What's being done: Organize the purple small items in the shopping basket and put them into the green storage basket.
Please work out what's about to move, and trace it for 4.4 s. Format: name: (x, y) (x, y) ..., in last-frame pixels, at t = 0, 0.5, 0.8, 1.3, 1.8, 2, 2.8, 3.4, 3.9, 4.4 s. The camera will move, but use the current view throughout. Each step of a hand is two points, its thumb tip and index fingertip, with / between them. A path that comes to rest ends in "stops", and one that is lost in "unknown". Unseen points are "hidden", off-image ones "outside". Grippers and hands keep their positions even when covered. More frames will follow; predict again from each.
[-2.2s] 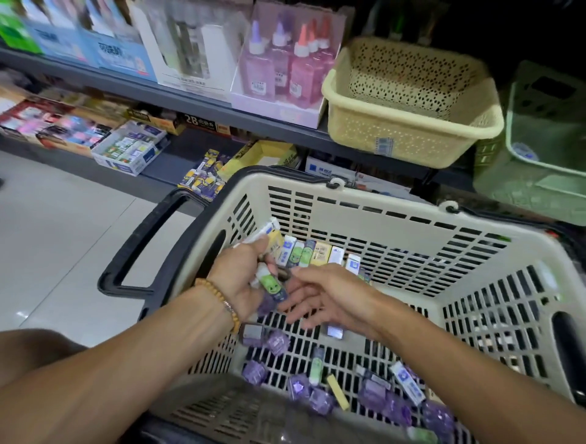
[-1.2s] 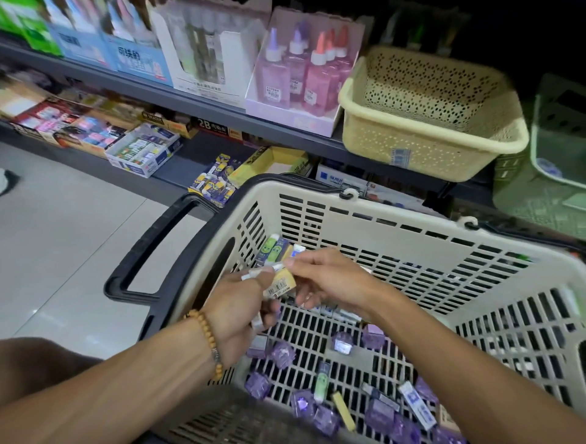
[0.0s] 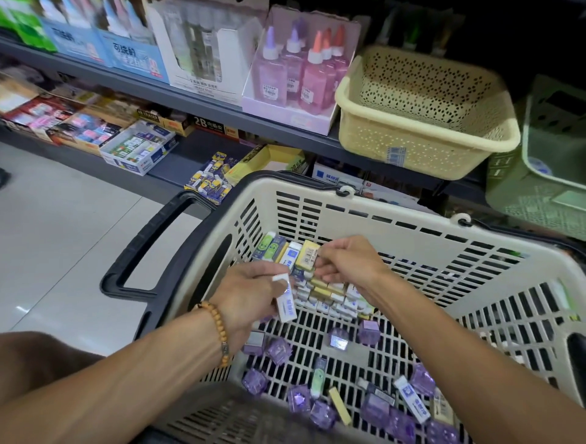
white and blue eraser: (285, 298) (393, 318) (427, 315) (432, 307) (443, 291) (442, 289) (445, 288) stops
yellow eraser: (340, 406) (340, 406) (340, 406) (355, 421) (412, 402) (411, 401) (428, 414) (432, 413) (408, 403) hidden
yellow eraser: (442, 407) (442, 407) (442, 407) (442, 407) (442, 407) (442, 407) (442, 407) (450, 415) (421, 411) (412, 407)
left hand: (282, 285)/(289, 272) (346, 352)/(340, 334) (344, 419)/(353, 372) (348, 421)/(356, 409) (406, 408)/(423, 391) (386, 402)/(427, 386) (409, 409)/(469, 397) (411, 413)/(472, 397) (389, 409)/(441, 393) (378, 381)/(428, 388)
right hand: (320, 256)/(315, 258) (385, 320)/(384, 328) (405, 308)/(409, 323) (408, 295)/(412, 309) (423, 279)/(424, 291) (422, 278)/(424, 289) (427, 279)/(427, 286) stops

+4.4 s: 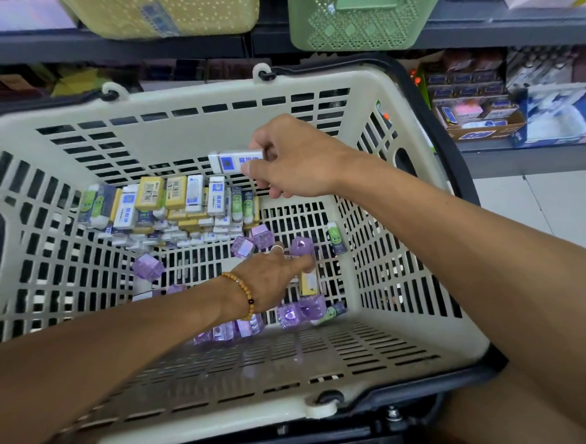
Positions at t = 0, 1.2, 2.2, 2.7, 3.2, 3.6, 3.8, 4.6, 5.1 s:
white and blue eraser: (237, 161) (237, 160) (109, 192) stops
yellow eraser: hidden hidden (75, 253) (94, 236) (65, 215) (80, 211) (93, 207) (56, 193) (50, 213)
yellow eraser: (309, 281) (313, 267) (105, 223) (167, 184) (163, 187) stops
green and navy eraser: hidden hidden (89, 299) (119, 277) (104, 237) (187, 194) (180, 186) stops
white and blue eraser: hidden hidden (124, 246) (145, 227) (123, 212) (126, 201) (144, 208) (197, 186) (197, 186)
green and navy eraser: hidden hidden (83, 343) (115, 318) (126, 277) (126, 287) (131, 285) (122, 244) (130, 205)
left hand: (273, 276)/(317, 259) (299, 267)/(315, 250) (98, 248)/(106, 232) (112, 228)/(123, 213) (73, 198)/(74, 187) (89, 195)/(93, 187) (110, 201)/(117, 195) (64, 174)/(76, 177) (56, 195)/(74, 195)
right hand: (244, 160)/(258, 168) (245, 160)/(258, 166) (115, 173)/(111, 188) (159, 166)/(165, 184) (75, 226)/(103, 218) (197, 179)/(199, 190) (194, 184)/(189, 185) (206, 175)/(204, 186) (127, 194)/(130, 202)

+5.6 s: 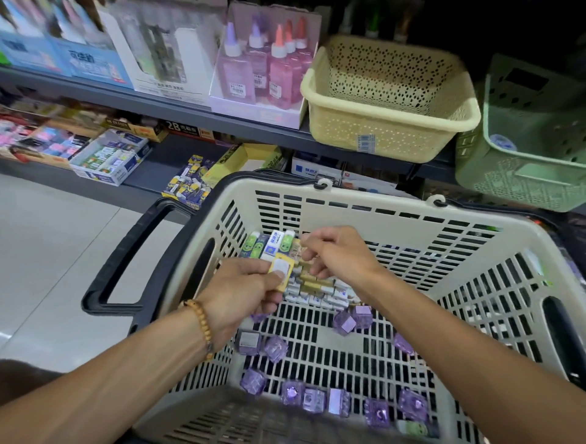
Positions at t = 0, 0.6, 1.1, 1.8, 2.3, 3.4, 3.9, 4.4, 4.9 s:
yellow eraser: (280, 272) (395, 248) (380, 234) (377, 237) (389, 236) (303, 241) stops
green and navy eraser: (417, 428) (417, 428) (417, 428) (423, 440) (353, 310) (326, 256) (323, 257) (440, 289) (440, 289)
green and navy eraser: (437, 347) (437, 347) (446, 382) (407, 420) (323, 296) (290, 241) (287, 243) (292, 237) (292, 237)
purple pencil sharpener: (344, 322) (344, 322) (344, 322) (344, 322) (344, 322) (344, 322) (344, 322) (348, 321) (334, 339)
purple pencil sharpener: (363, 316) (363, 316) (363, 316) (363, 316) (363, 316) (363, 316) (363, 316) (365, 316) (351, 359)
purple pencil sharpener: (276, 348) (276, 348) (276, 348) (276, 348) (276, 348) (276, 348) (276, 348) (276, 348) (306, 369)
purple pencil sharpener: (254, 382) (254, 382) (254, 382) (254, 382) (254, 382) (254, 382) (254, 382) (254, 382) (271, 392)
left hand: (281, 276)/(287, 274) (419, 355)/(428, 329) (457, 392)/(459, 381) (418, 436)/(423, 417) (356, 317)/(350, 299) (301, 230)/(299, 238) (295, 266)/(297, 232) (275, 344)/(275, 306) (307, 402)/(314, 355)
right hand: (302, 240)/(298, 246) (440, 248)/(436, 255) (445, 236)/(440, 244) (436, 240)/(434, 250) (418, 233)/(418, 238) (331, 241)/(332, 251) (307, 265)/(306, 236) (350, 329)/(355, 313) (346, 379)/(321, 327)

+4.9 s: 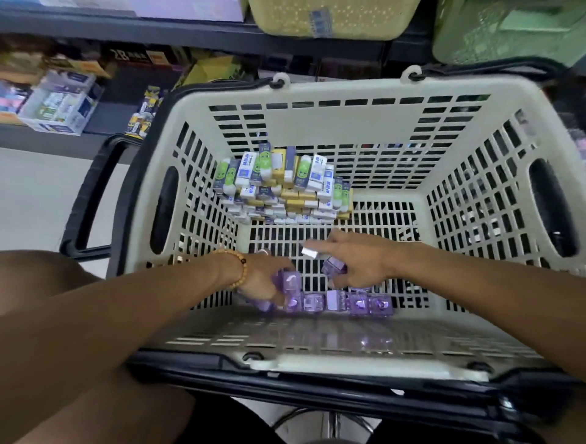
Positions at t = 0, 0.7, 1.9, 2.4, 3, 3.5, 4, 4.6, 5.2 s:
purple pencil sharpener: (313, 251) (404, 284) (583, 159) outside outside outside stops
purple pencil sharpener: (333, 266) hidden (541, 201) hidden hidden (511, 15) (499, 14) (495, 23) (483, 7)
purple pencil sharpener: hidden hidden (437, 221) (520, 65) outside outside outside outside outside
purple pencil sharpener: (290, 280) (379, 286) (456, 154) outside outside outside outside outside outside
purple pencil sharpener: hidden hidden (424, 199) (514, 22) outside outside outside outside outside
purple pencil sharpener: (292, 301) (349, 306) (466, 182) outside outside outside outside outside outside
left hand: (290, 306)/(298, 268) (382, 312)/(395, 283) (475, 169)/(471, 168) outside outside outside outside outside outside
right hand: (327, 284)/(301, 242) (405, 300)/(388, 283) (526, 169)/(494, 158) outside outside (484, 45)/(486, 9) (481, 14)/(477, 4) (479, 41)/(487, 20) outside

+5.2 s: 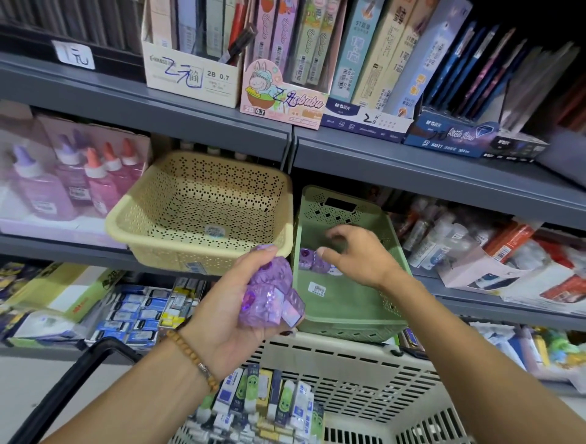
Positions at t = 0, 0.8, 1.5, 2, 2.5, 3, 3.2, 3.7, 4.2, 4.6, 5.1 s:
purple pencil sharpener: (291, 308) (348, 267) (337, 262) stops
purple pencil sharpener: (265, 255) (270, 269) (289, 267) (317, 274) (359, 263) hidden hidden hidden hidden hidden hidden
purple pencil sharpener: (263, 305) (269, 320) (266, 331) (264, 328) (260, 329) (259, 330) (257, 334) (251, 322) (253, 323) (253, 326) (271, 300)
purple pencil sharpener: hidden hidden (273, 304) (274, 304) (267, 308) (267, 310) (267, 302) (267, 287) (280, 287) (327, 266) (324, 280)
purple pencil sharpener: (274, 275) (261, 286) (274, 287) (282, 285) (279, 279) (278, 283) (281, 294) (308, 277) (307, 274) stops
left hand: (284, 254)/(288, 258) (274, 252)/(286, 271) (295, 271)/(307, 270) (300, 267)/(311, 281) (279, 243)/(300, 274) (283, 238)/(310, 271) (292, 242)/(314, 286) (274, 261)/(284, 275) (290, 258)/(292, 277) (273, 302)/(287, 288) (274, 285)/(274, 280)
right hand: (316, 251)/(324, 234) (349, 283)/(362, 265) (342, 264)/(339, 237) (320, 291)/(299, 258) (367, 262)/(359, 255) (292, 276)/(278, 257) (287, 307)/(273, 282) (311, 286)/(311, 272) (269, 300)/(270, 267) (319, 277)/(334, 265) (322, 288)/(327, 269)

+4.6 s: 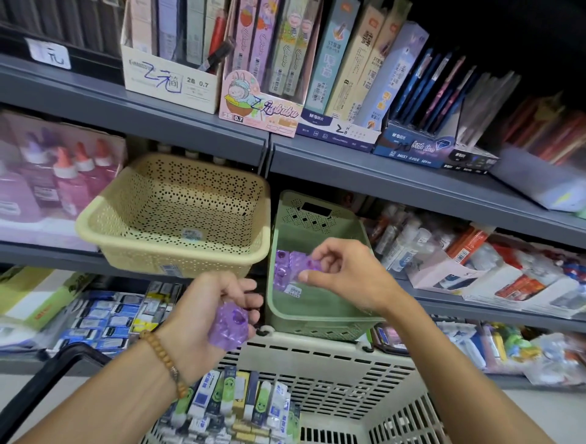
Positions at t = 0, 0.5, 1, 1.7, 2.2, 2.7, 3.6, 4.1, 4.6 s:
purple pencil sharpener: (230, 327) (247, 301) (255, 289) (318, 280) (322, 271) (322, 278) stops
purple pencil sharpener: (303, 267) (301, 282) (301, 279) stops
purple pencil sharpener: hidden hidden hidden hidden hidden outside outside outside (294, 421)
purple pencil sharpener: hidden hidden hidden hidden hidden outside outside outside (325, 386)
purple pencil sharpener: hidden hidden hidden hidden hidden outside outside outside (293, 382)
purple pencil sharpener: hidden hidden hidden hidden hidden outside outside outside (378, 398)
purple pencil sharpener: hidden hidden hidden hidden hidden outside outside outside (371, 359)
left hand: (250, 302)/(263, 289) (251, 285)/(251, 281) (255, 264)/(263, 271) (296, 319)/(284, 298) (301, 301)/(289, 281) outside outside outside (321, 388)/(318, 354)
right hand: (295, 278)/(309, 267) (299, 290)/(304, 272) (257, 305)/(250, 275) (316, 294)/(315, 276) (317, 272)/(319, 248) (347, 429)/(347, 440) outside outside (346, 349)/(351, 322)

